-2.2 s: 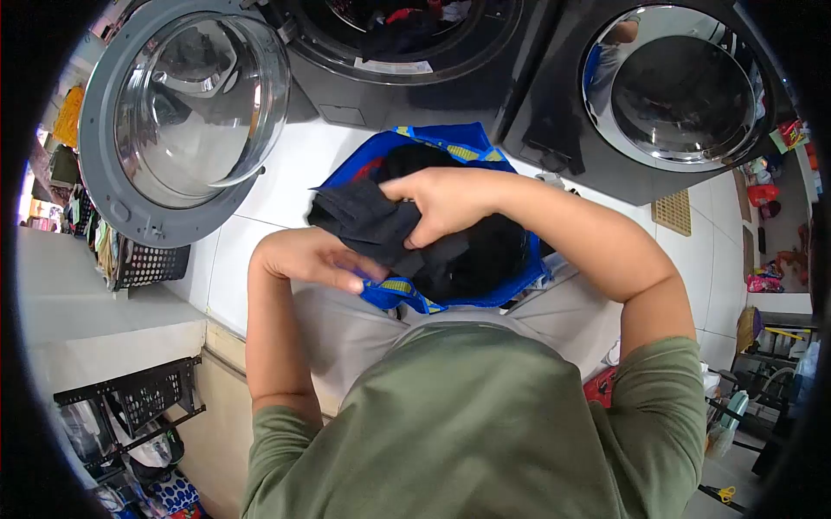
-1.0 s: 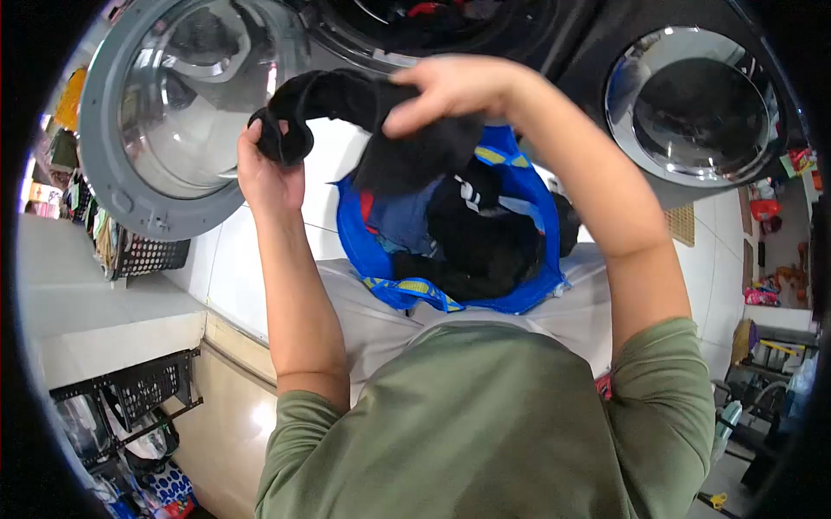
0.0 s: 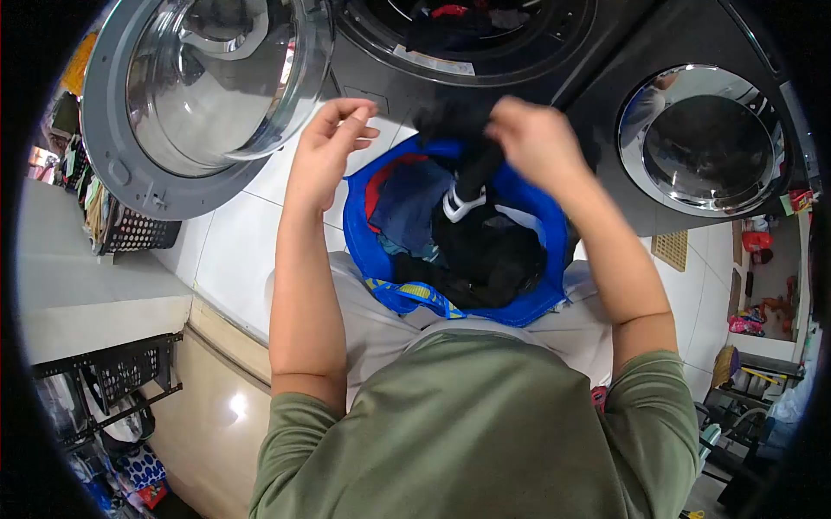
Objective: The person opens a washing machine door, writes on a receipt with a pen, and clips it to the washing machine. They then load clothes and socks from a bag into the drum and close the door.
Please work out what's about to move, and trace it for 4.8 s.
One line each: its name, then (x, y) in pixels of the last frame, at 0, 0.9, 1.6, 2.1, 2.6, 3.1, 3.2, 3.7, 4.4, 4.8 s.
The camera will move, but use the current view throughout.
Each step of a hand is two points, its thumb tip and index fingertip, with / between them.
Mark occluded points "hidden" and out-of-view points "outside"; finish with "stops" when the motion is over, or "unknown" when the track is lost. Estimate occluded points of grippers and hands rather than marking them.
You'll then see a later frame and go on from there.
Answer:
slate blue garment: (410, 205) (410, 205) (377, 191) hidden hidden hidden hidden hidden hidden hidden
black shorts: (488, 249) (488, 249) (488, 249) (471, 242) (427, 125) hidden hidden hidden hidden hidden
small black garment: (435, 278) (435, 278) (435, 278) (435, 278) (435, 278) (435, 278) (435, 278) (464, 185) hidden hidden
left hand: (361, 111)/(370, 105) (288, 96)/(304, 93) (337, 141)/(324, 85) (321, 109)/(318, 93) (395, 127)/(397, 94) (285, 101)/(300, 88) (299, 104)/(314, 91) (460, 197)/(444, 133) (273, 102)/(288, 91) (339, 105)/(350, 100)
right hand: (493, 126)/(500, 122) (392, 183)/(387, 169) (387, 143)/(390, 146) (486, 266)/(487, 241) (449, 128)/(443, 94) (440, 196)/(437, 183) (458, 293)/(444, 263) (452, 126)/(451, 104) (409, 160)/(410, 142) (398, 196)/(403, 185)

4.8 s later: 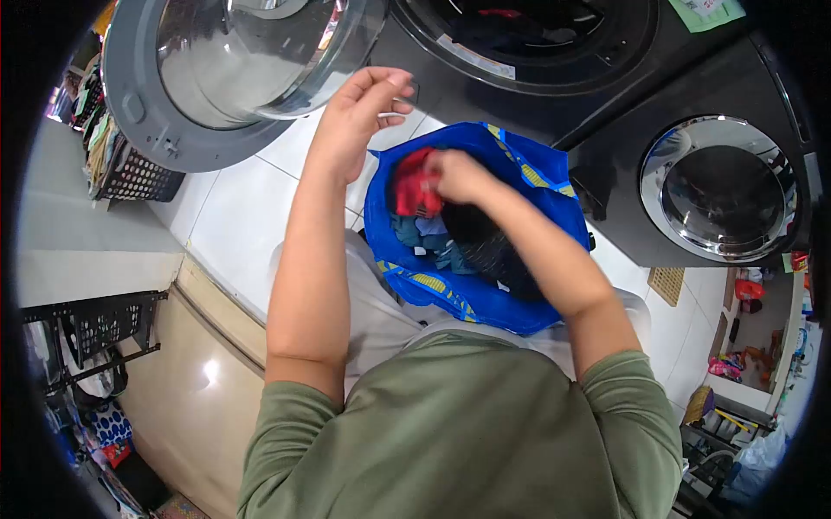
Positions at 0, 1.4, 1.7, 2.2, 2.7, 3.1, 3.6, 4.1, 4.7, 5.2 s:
black boxer briefs: (467, 223) (513, 110) (419, 229) hidden hidden hidden hidden hidden hidden hidden
black briefs with label: hidden (488, 225) (475, 221) (464, 218) (467, 124) (390, 104) hidden hidden hidden hidden
light blue underwear: (431, 226) (431, 226) (431, 226) (431, 226) (431, 226) (431, 226) (431, 226) (447, 206) (428, 214) hidden
left hand: (398, 79)/(407, 77) (459, 127)/(447, 98) (339, 71)/(370, 82) (369, 62)/(383, 67) (481, 131)/(468, 99) (369, 78)/(374, 52) (380, 71)/(379, 55) (396, 75)/(399, 69) (381, 68)/(391, 67) (366, 63)/(375, 61)
right hand: (424, 186)/(430, 176) (549, 11)/outside (451, 225)/(413, 197) (471, 226)/(465, 213) (505, 105)/(504, 92) (444, 62)/(424, 61) outside (475, 206)/(473, 204) (458, 206)/(463, 200) (480, 227)/(484, 216)

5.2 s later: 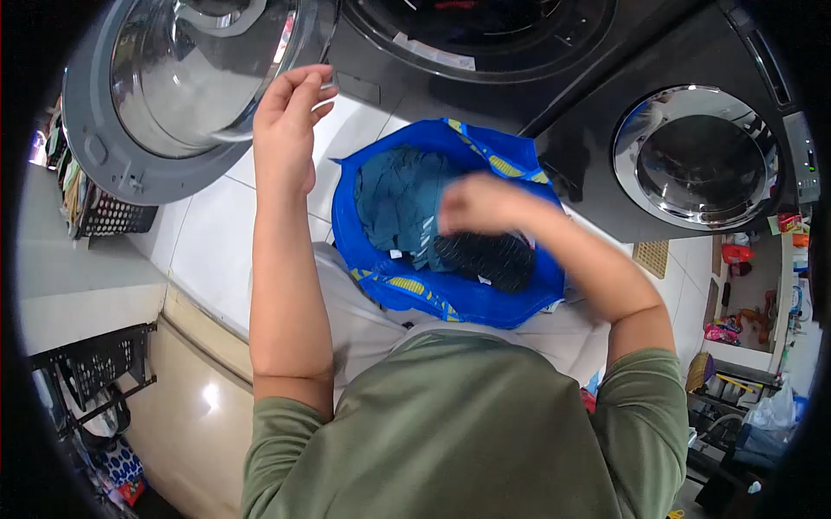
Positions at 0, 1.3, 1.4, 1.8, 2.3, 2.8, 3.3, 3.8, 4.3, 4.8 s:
black pinstriped garment: (488, 254) (465, 37) hidden hidden hidden hidden hidden hidden hidden hidden
purple garment: hidden (495, 238) (495, 238) (482, 236) (505, 189) (428, 128) hidden hidden hidden hidden
teal shirt: (399, 197) (399, 197) (399, 197) (399, 197) (399, 197) (399, 197) (415, 195) (469, 150) (425, 137) hidden
blue and white striped garment: (427, 239) (427, 239) (427, 239) (427, 239) (427, 239) (427, 239) (427, 239) (427, 239) (420, 206) (417, 195)
left hand: (311, 75)/(321, 71) (260, 82)/(263, 39) (271, 78)/(283, 44) (381, 98)/(389, 68) (451, 184)/(425, 65) (304, 73)/(296, 76) (331, 72)/(323, 65) (453, 149)/(435, 108) (300, 66)/(321, 85) (307, 71)/(318, 74)
right hand: (449, 225)/(453, 214) outside outside (476, 232)/(484, 213) (515, 102)/(521, 90) (417, 102)/(407, 88) (394, 231)/(394, 215) unknown

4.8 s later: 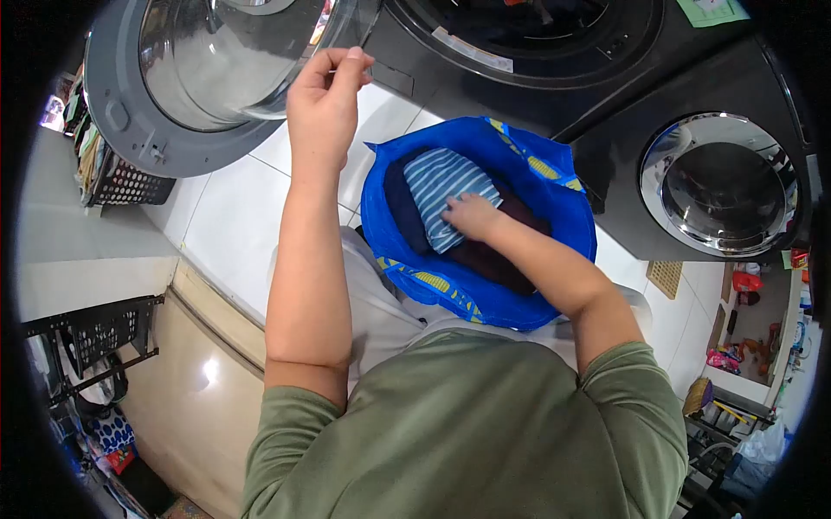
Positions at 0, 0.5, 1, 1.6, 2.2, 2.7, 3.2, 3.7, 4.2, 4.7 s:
blue and white striped garment: (447, 192) (443, 169) (423, 126) hidden hidden (584, 10) hidden hidden hidden hidden
navy garment: (403, 208) (403, 208) (413, 199) (419, 195) (508, 178) (427, 250) hidden hidden hidden hidden
maroon garment: (500, 249) (500, 249) (500, 249) (500, 249) (500, 249) (500, 249) (500, 249) (523, 200) (530, 163) hidden
left hand: (355, 54)/(366, 59) (370, 55)/(384, 66) (395, 68)/(353, 35) (338, 48)/(337, 37) (375, 59)/(391, 32) (445, 105)/(443, 75) (388, 48)/(389, 43) (389, 60)/(397, 57) (503, 133)/(485, 87) (373, 49)/(388, 53)
right hand: (462, 227)/(449, 216) (471, 150)/(482, 146) (430, 233)/(411, 142) (430, 228)/(439, 213) (571, 35)/(569, 26) (432, 254)/(415, 224) (448, 193)/(453, 181) (546, 173)/(546, 164) (514, 102)/(547, 6) (550, 16)/(548, 20)

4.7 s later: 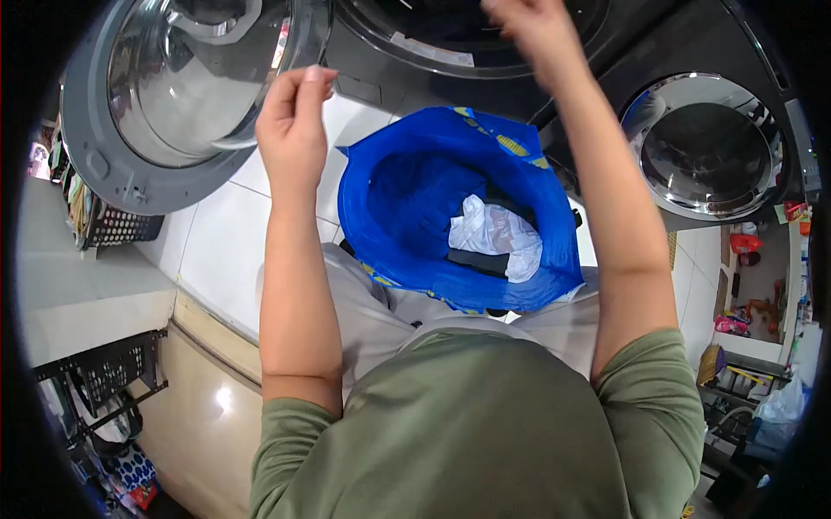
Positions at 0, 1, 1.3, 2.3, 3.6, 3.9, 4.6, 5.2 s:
blue tote bag with yellow-lettered straps: (457, 211) (468, 210) (448, 212) (487, 231) (487, 231) (487, 231) (487, 231) (500, 222)
white garment: (496, 235) (517, 47) hidden hidden hidden hidden outside outside
dark gray garment: (478, 261) (478, 261) (478, 261) (413, 145) hidden hidden hidden hidden
royal blue towel: (415, 197) (415, 197) (415, 197) (415, 197) hidden (469, 42) (641, 101) (402, 32)
left hand: (313, 71)/(330, 71) (413, 181)/(391, 141) (394, 143)/(371, 111) (362, 109)/(357, 69) unknown
right hand: (489, 4)/(489, 8) outside (451, 212)/(467, 197) (420, 160)/(416, 139) unknown

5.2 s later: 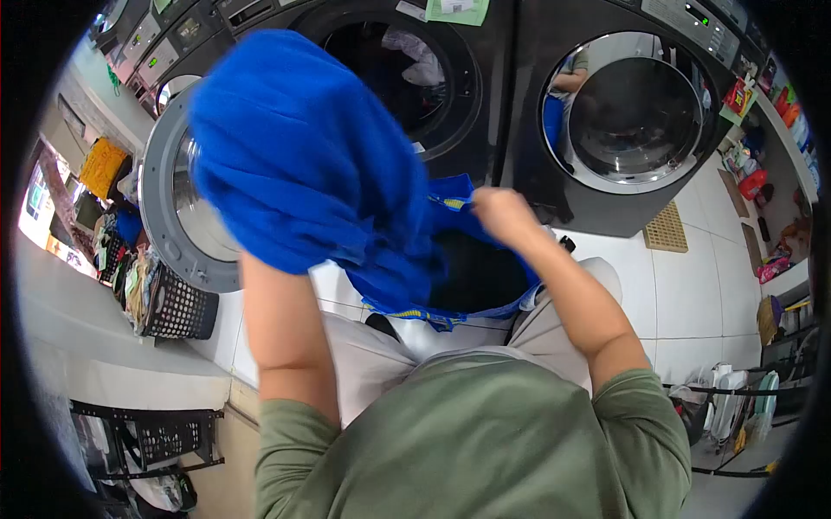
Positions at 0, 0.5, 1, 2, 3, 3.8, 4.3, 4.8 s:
blue tote bag with yellow-lettered straps: (452, 256) (436, 254) (436, 254) (393, 235) (403, 235) stops
royal blue towel: (312, 162) (216, 128) (344, 199) hidden hidden (405, 78) hidden hidden
large black shirt: (478, 272) (478, 272) (478, 272) (442, 271) (407, 226) (313, 132) (314, 152) (334, 134)
left hand: (324, 122)/(317, 92) (190, 151)/(182, 118) (313, 192)/(328, 178) (358, 234)/(347, 219) (366, 196)/(373, 171) outside (182, 47)/(177, 43) (330, 151)/(337, 139)
right hand: (477, 215)/(479, 208) (357, 244)/(359, 181) (298, 200)/(278, 153) (431, 248)/(432, 228) (442, 180)/(453, 171) (381, 164)/(380, 140) (318, 156)/(324, 133) (342, 61)/(330, 64)

